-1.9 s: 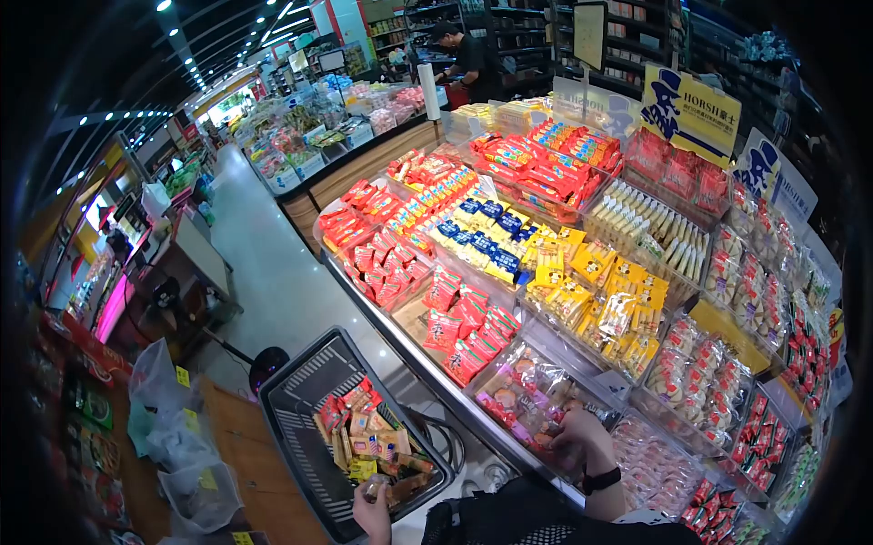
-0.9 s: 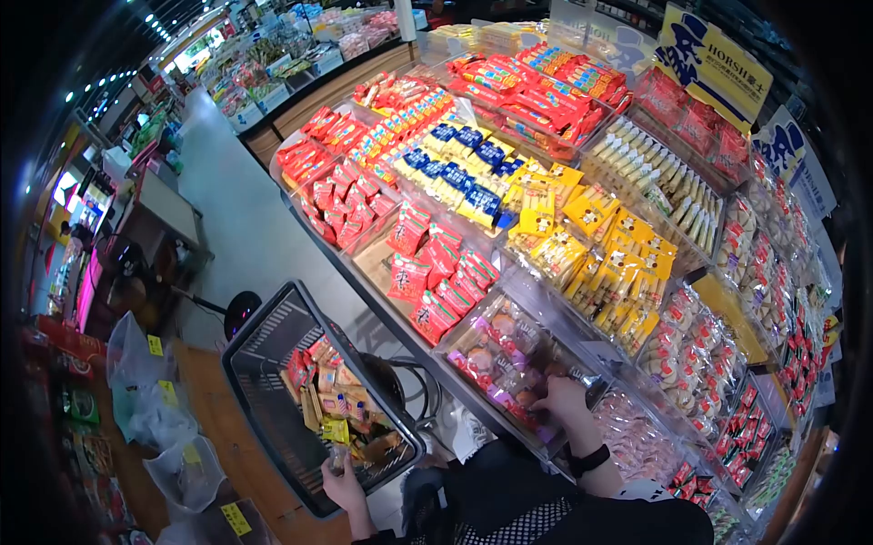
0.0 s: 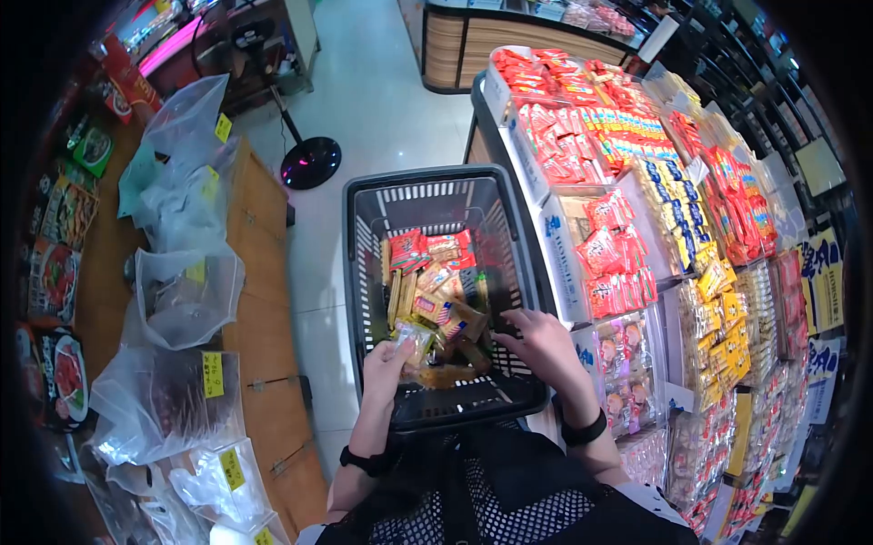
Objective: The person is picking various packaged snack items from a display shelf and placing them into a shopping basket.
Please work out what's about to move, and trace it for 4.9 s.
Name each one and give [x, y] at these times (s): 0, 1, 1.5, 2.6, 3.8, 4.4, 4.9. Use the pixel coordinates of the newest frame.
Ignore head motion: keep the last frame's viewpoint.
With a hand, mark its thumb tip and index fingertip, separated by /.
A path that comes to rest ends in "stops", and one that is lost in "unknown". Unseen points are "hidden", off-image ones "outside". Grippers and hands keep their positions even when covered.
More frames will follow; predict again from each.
small clear-wrapped brown snack: [413, 341] [424, 364] [417, 373] hidden [421, 350] [584, 460] [573, 524]
left hand: [408, 337]/[406, 349] [416, 350]/[425, 348] [404, 378]/[401, 361] [359, 359]/[365, 350] [403, 351]/[386, 333] [573, 437]/[578, 433] [580, 512]/[571, 489]
right hand: [502, 337]/[513, 315] [424, 375]/[430, 346] [425, 390]/[424, 366] [421, 362]/[422, 345] [437, 354]/[434, 335] [583, 474]/[596, 445] [573, 540]/[584, 513]

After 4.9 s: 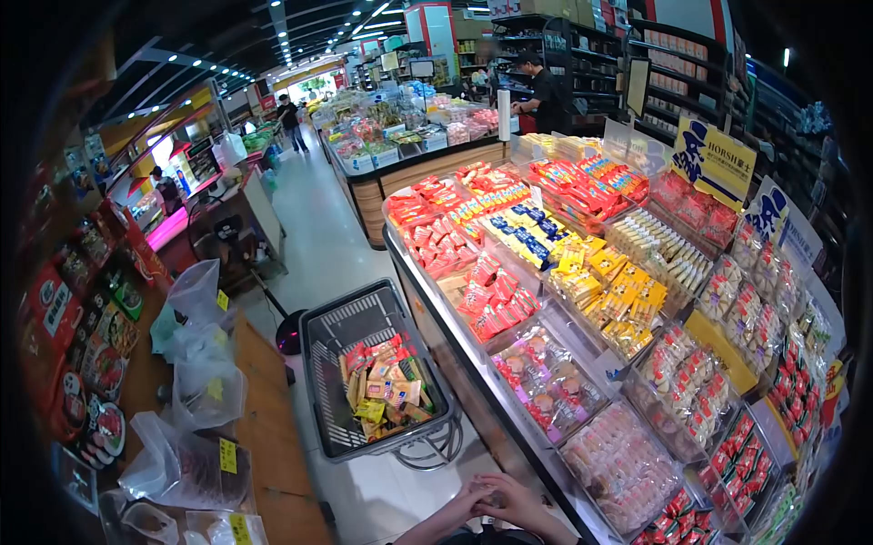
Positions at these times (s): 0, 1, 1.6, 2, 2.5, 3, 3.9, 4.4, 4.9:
small clear-wrapped brown snack: [486, 499] outside hidden hidden hidden hidden hidden hidden hidden
left hand: [488, 486]/[484, 474] outside unknown
right hand: [478, 507]/[479, 479] outside unknown

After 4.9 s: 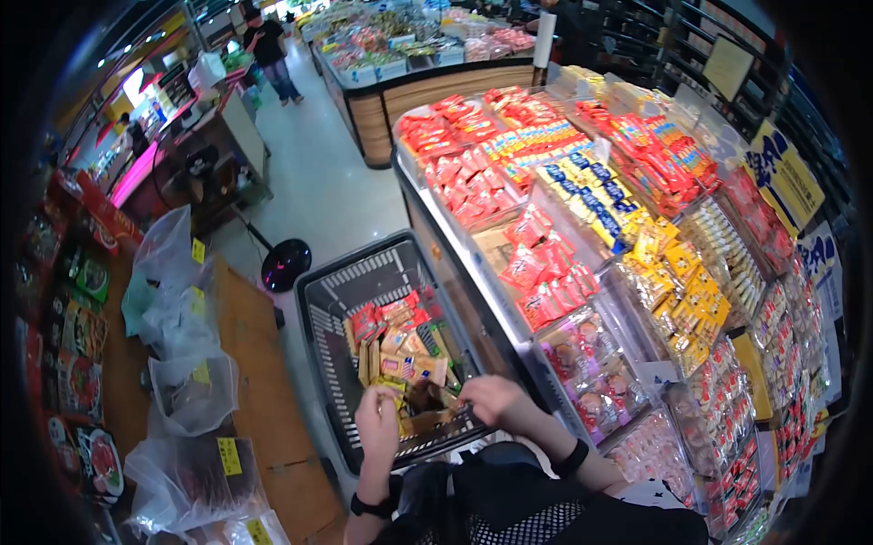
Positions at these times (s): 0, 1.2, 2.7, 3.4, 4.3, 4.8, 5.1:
left hand: [386, 392]/[391, 392] [380, 403]/[371, 400] [248, 499]/[221, 506] [259, 506]/[238, 530] outside outside [218, 538]/outside
right hand: [475, 402]/[466, 395] [386, 364]/[402, 358] [405, 387]/[423, 385] [405, 386]/[421, 387] [406, 389]/[421, 386] [409, 393]/[420, 389] [408, 383]/[415, 385]

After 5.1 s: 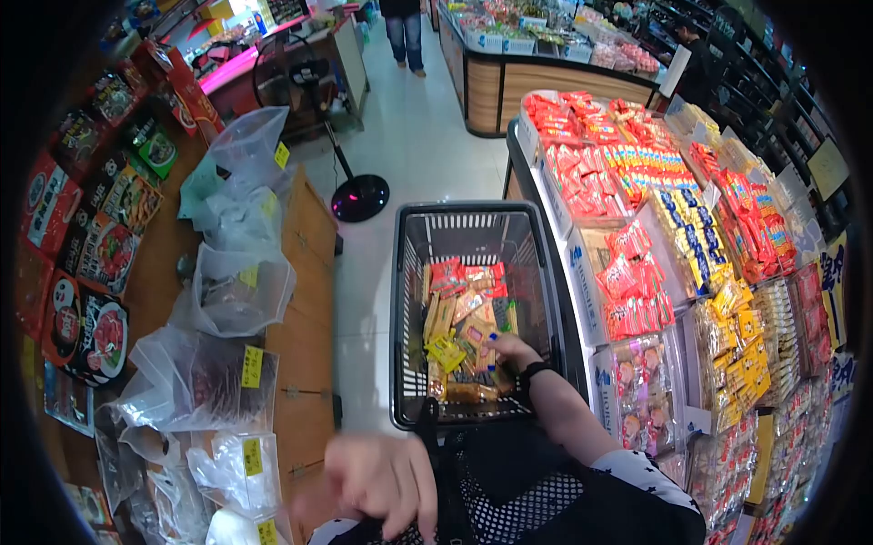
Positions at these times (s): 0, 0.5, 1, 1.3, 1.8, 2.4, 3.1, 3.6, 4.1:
left hand: [282, 469]/[354, 510] [450, 320]/[455, 323] [442, 341]/[438, 347] [471, 356]/[463, 348] [445, 383]/[441, 381] [457, 385]/[440, 380] [516, 414]/[521, 394] [574, 461]/[566, 445] [585, 408]/[567, 408]
right hand: [480, 343]/[485, 348] [488, 335]/[490, 334] [493, 331]/[505, 320] [493, 368]/[495, 362] [494, 387]/[494, 383] [480, 387]/[480, 382] [579, 454]/[560, 434] [665, 468]/[646, 480] [610, 492]/[603, 481]

